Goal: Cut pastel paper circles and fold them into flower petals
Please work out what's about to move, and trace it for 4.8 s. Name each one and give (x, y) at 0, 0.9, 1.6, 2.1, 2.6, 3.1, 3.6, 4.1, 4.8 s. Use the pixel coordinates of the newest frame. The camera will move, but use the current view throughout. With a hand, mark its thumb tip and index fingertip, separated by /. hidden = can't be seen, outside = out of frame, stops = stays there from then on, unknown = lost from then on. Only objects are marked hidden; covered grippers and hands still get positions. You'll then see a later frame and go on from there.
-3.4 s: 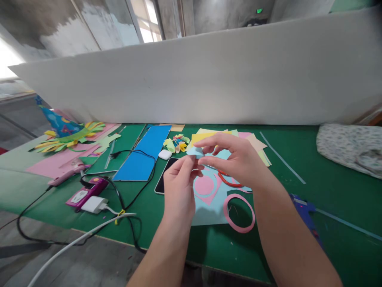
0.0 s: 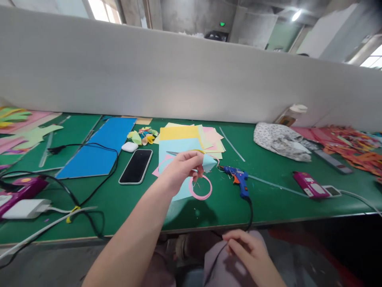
light blue folded paper petal: (208, 163) (165, 155) (168, 157) stops
pink paper circle: (171, 171) (171, 171) (171, 171) (176, 170) (178, 169) (191, 158) (198, 163) (204, 167) (201, 164)
left hand: (208, 156)/(203, 169) (169, 155)/(165, 153) (174, 163)/(175, 157) (176, 170)/(174, 164) (181, 170)/(179, 163) (192, 158)/(188, 152) (200, 163)/(198, 154) (197, 150)/(200, 152) (201, 154)/(202, 153)
right hand: (227, 237)/(223, 240) (218, 165)/(222, 176) (221, 162)/(226, 175) (216, 163)/(223, 176) (213, 163)/(220, 176) (207, 161)/(210, 161) (216, 160)/(219, 154) (212, 162)/(212, 162) (202, 173)/(202, 168)

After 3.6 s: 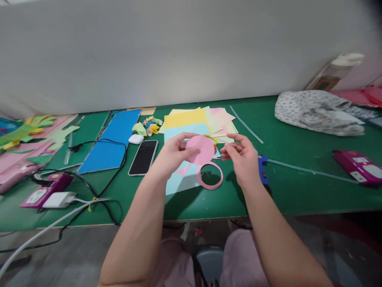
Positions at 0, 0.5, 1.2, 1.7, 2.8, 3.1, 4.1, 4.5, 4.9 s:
pink paper circle: (201, 150) (208, 154) (203, 152) (214, 151) (219, 154) (219, 154) (214, 151) (213, 148) (214, 157)
left hand: (201, 150)/(199, 139) (196, 135)/(203, 137) (201, 140)/(203, 138) (214, 143)/(215, 140) (228, 153)/(223, 137) (229, 153)/(222, 138) (226, 152)/(215, 132) (220, 149)/(203, 127) (221, 159)/(214, 139)
right hand: (223, 145)/(226, 137) (217, 148)/(217, 147) (205, 162)/(204, 156) (221, 147)/(220, 153) (227, 153)/(229, 154) (228, 152)/(229, 154) (224, 150)/(227, 155) (221, 153)/(223, 157) (222, 157)/(221, 158)

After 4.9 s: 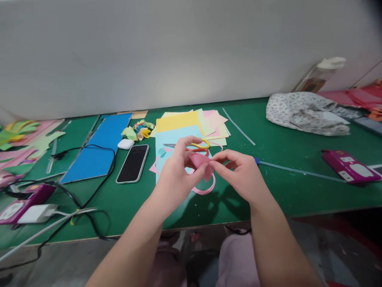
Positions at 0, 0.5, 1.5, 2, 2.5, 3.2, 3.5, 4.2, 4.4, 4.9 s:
pink paper circle: (202, 163) (201, 163) (207, 156) (207, 156) (213, 152) (209, 152) (211, 151) (210, 152) (211, 153) (213, 150)
left hand: (209, 165)/(201, 144) (207, 165)/(204, 145) (204, 158)/(196, 136) (204, 158)/(196, 136) (198, 154)/(192, 138) (208, 156)/(203, 156) (199, 151)/(196, 152) (201, 152)/(205, 143) (203, 153)/(207, 146) (208, 153)/(208, 151)
right hand: (211, 163)/(209, 164) (210, 164)/(206, 168) (211, 154)/(212, 159) (212, 155)/(211, 159) (217, 152)/(217, 155) (215, 153)/(214, 155) (217, 152)/(216, 153) (216, 153)/(215, 155) (216, 153)/(215, 155) (218, 150)/(218, 151)

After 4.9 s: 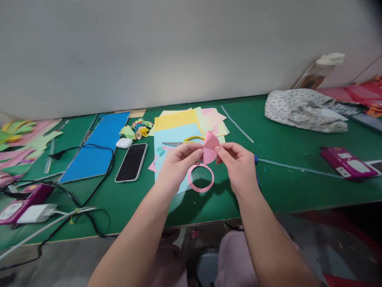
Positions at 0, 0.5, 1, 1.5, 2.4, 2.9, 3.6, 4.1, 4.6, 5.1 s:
pink paper circle: (210, 147) (210, 148) (209, 149) (206, 150) (206, 150) (202, 150) (202, 152) (199, 153) (204, 151) (208, 149)
left hand: (205, 151)/(205, 149) (204, 150)/(205, 156) (204, 150)/(205, 158) (205, 151)/(202, 160) (205, 152)/(202, 164) (203, 153)/(201, 162) (205, 165)/(202, 165) (203, 169)/(199, 163) (201, 152)/(200, 156) (207, 156)/(206, 157)
right hand: (215, 147)/(216, 149) (214, 148)/(216, 153) (212, 149)/(216, 157) (209, 151)/(213, 160) (209, 151)/(213, 161) (207, 154)/(210, 162) (206, 153)/(211, 164) (203, 156)/(208, 167) (209, 152)/(210, 158) (213, 149)/(214, 156)

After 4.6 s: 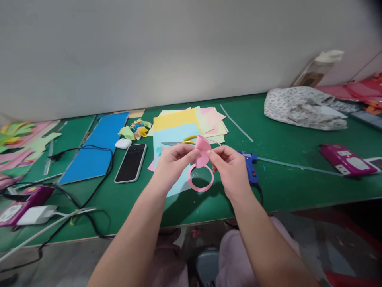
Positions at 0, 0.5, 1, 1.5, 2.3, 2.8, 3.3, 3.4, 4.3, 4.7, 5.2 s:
pink paper circle: (202, 151) (207, 148) (201, 154) (197, 151) (203, 148) (203, 148) (211, 158) (211, 160) (214, 166) stops
left hand: (200, 151)/(199, 156) (205, 155)/(204, 156) (204, 153)/(201, 156) (201, 150)/(197, 153) (200, 148)/(205, 145) (203, 153)/(202, 143) (206, 164)/(210, 153) (205, 165)/(210, 155) (207, 172)/(216, 154) (207, 172)/(216, 156) (206, 170)/(212, 156)
right hand: (207, 151)/(209, 157) (211, 148)/(213, 155) (205, 153)/(207, 159) (203, 154)/(202, 154) (206, 155)/(203, 155) (204, 158)/(205, 153) (215, 158)/(213, 157) (214, 160)/(212, 158) (218, 165)/(215, 169) (218, 166)/(215, 169) (220, 165)/(220, 172)

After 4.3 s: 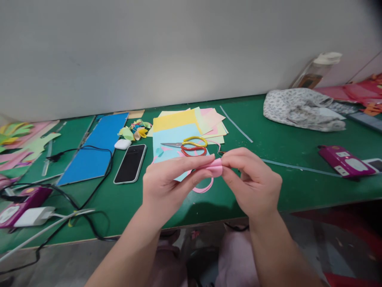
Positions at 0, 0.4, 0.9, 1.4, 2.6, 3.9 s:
pink paper circle: (214, 167) (215, 168) (215, 170) (220, 177) (224, 175) (215, 167)
left hand: (207, 173)/(216, 156) (207, 174)/(217, 158) (207, 171)/(213, 158) (213, 182)/(222, 163) (208, 182)/(217, 165) (201, 171)/(207, 158)
right hand: (218, 166)/(216, 171) (219, 167)/(216, 171) (220, 166)/(221, 173) (223, 175)/(222, 185) (225, 173)/(228, 175) (224, 170)/(221, 164)

